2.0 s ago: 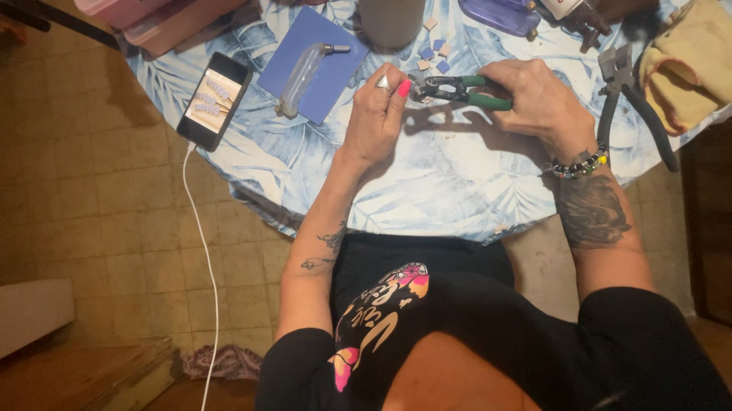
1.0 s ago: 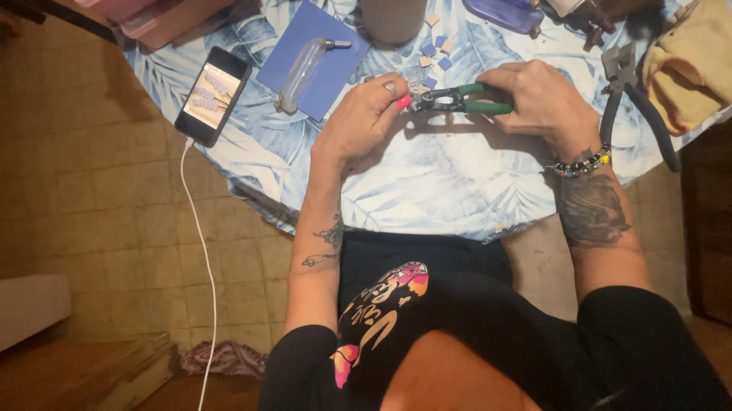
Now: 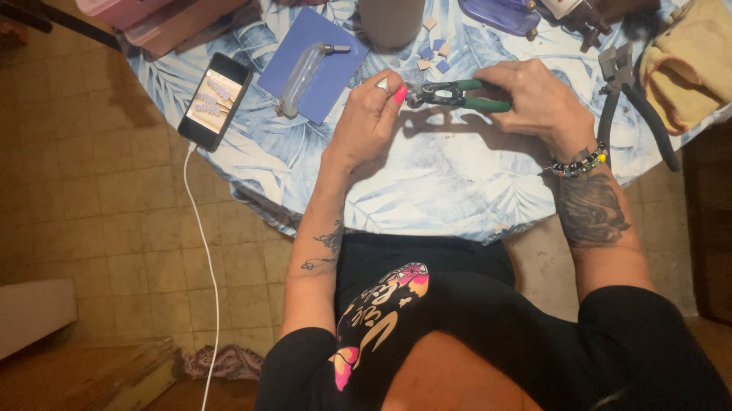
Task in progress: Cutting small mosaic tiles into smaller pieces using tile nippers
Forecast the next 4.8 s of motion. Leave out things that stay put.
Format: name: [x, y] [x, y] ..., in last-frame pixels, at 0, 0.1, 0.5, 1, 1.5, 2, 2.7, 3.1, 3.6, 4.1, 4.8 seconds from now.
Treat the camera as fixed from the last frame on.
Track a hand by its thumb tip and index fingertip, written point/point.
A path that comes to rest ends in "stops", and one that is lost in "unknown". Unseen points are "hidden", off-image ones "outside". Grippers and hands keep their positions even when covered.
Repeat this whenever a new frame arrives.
small trimmed blue tile piece: [407, 94] [408, 93] [409, 92] [408, 87] [407, 84] [410, 102] [410, 112] [408, 103] [405, 81] stops
left hand: [400, 88]/[392, 108] [400, 87]/[392, 108] [401, 86]/[393, 112] [401, 82]/[392, 108] [401, 83]/[390, 108] [405, 96]/[390, 115] [405, 104]/[393, 121] [402, 97]/[394, 117] [398, 80]/[389, 107] [401, 82]/[390, 107] [402, 84]/[394, 111]
right hand: [486, 102]/[474, 85] [487, 101]/[475, 85] [489, 99]/[483, 87] [484, 99]/[473, 81] [488, 100]/[475, 83] [499, 113]/[477, 91] [497, 115]/[472, 94] [494, 109]/[474, 95] [481, 99]/[474, 81] [486, 101]/[475, 79] [487, 100]/[475, 76]

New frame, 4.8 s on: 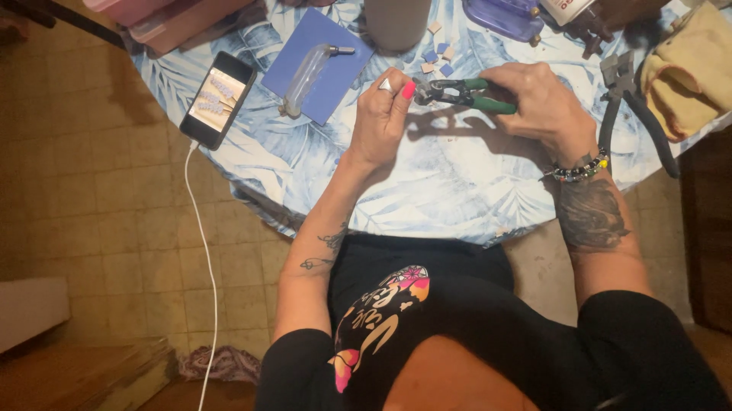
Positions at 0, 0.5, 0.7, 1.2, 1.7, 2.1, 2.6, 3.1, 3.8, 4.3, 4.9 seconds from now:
green-handled tile nippers: [464, 92] [466, 94] [464, 96] [463, 100] [465, 94] [465, 97] [471, 101] [482, 93] [459, 81] [457, 95] [458, 96]
small trimmed blue tile piece: [415, 87] [410, 87] [413, 93] [414, 97] [417, 89] [415, 90] [447, 107] [453, 106] [403, 82] [408, 85] [407, 86]
left hand: [409, 85]/[399, 112] [405, 82]/[394, 109] [406, 88]/[395, 108] [408, 91]/[394, 109] [410, 85]/[401, 109] [408, 86]/[399, 109] [441, 99]/[430, 128] [443, 98]/[441, 129] [394, 76]/[393, 101] [401, 80]/[398, 104] [400, 81]/[391, 109]
right hand: [491, 103]/[479, 80] [489, 103]/[483, 85] [493, 104]/[481, 88] [497, 109]/[482, 89] [489, 104]/[480, 79] [494, 106]/[492, 91] [453, 112]/[452, 92] [445, 109]/[462, 83] [487, 104]/[473, 77] [477, 107]/[472, 86] [490, 109]/[476, 91]

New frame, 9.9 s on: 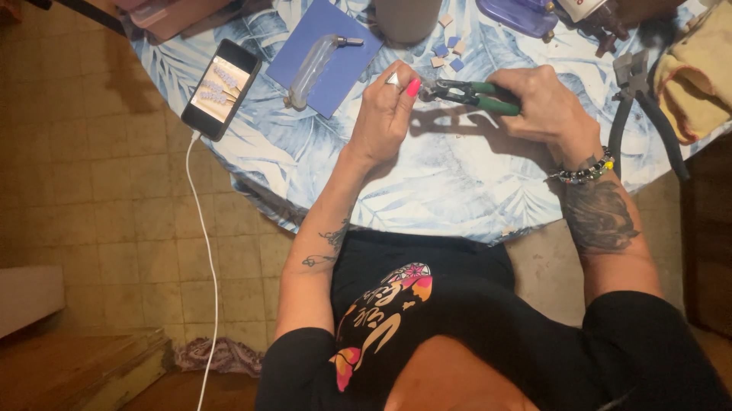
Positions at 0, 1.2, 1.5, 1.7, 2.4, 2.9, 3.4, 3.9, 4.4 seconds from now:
green-handled tile nippers: [471, 94] [470, 93] [471, 94] [468, 95] [469, 97] [507, 87] [511, 82] stops
small trimmed blue tile piece: [420, 85] [419, 84] [420, 84] [422, 84] [417, 85] [417, 85] [418, 107] [377, 162] [341, 143]
left hand: [415, 81]/[404, 112] [412, 81]/[398, 111] [414, 80]/[401, 111] [417, 79]/[403, 106] [412, 78]/[397, 105] [415, 83]/[395, 108] [414, 110]/[413, 135] [376, 174]/[384, 170] [310, 175]/[317, 162]
right hand: [493, 104]/[488, 97] [499, 105]/[494, 98] [497, 107]/[484, 92] [488, 108]/[486, 93] [492, 102]/[498, 102] [495, 122]/[530, 87] [476, 132]/[492, 101] [382, 160]/[375, 157] [334, 127]/[331, 130]

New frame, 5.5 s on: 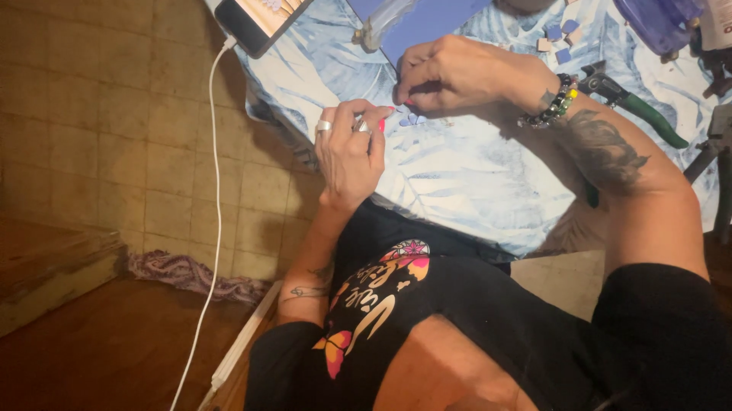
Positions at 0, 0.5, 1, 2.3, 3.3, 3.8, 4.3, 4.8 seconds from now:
small trimmed blue tile piece: [400, 110] [402, 112] [403, 112] [404, 113] [408, 111] [417, 119] stops
left hand: [373, 117]/[389, 109] [375, 119]/[393, 108] [375, 122]/[393, 112] [374, 123]/[396, 116] [380, 122]/[396, 111] [467, 195]/[482, 190] [500, 197]/[503, 181] [503, 201]/[505, 183]
right hand: [414, 102]/[399, 101] [413, 106]/[404, 105] [414, 106]/[403, 104] [415, 106]/[402, 105] [421, 104]/[404, 105] [481, 196]/[466, 170] [496, 183]/[497, 166] [522, 174]/[519, 166]

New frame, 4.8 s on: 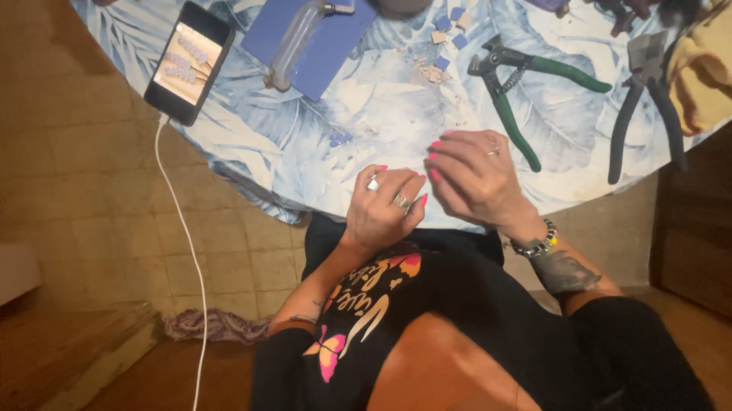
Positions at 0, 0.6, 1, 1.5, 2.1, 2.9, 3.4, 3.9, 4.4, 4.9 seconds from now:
small blue square tile: hidden hidden hidden hidden hidden [310, 190] [325, 180] [335, 174] [365, 172] [405, 153]
left hand: [426, 196]/[424, 179] [418, 199]/[425, 188] [414, 150]/[409, 112] [428, 194]/[443, 186] [428, 192]/[442, 184] [306, 196]/[302, 158] [330, 188]/[324, 150] [339, 181]/[337, 144] [363, 173]/[373, 139] [356, 139]/[415, 117]
right hand: [433, 168]/[427, 162] [430, 87]/[431, 88] [436, 97]/[424, 86] [445, 101]/[448, 95] [429, 90]/[437, 88] [396, 175]/[381, 109] [382, 179]/[353, 120] [471, 232]/[430, 174] [460, 192]/[406, 130] [441, 141]/[476, 143]

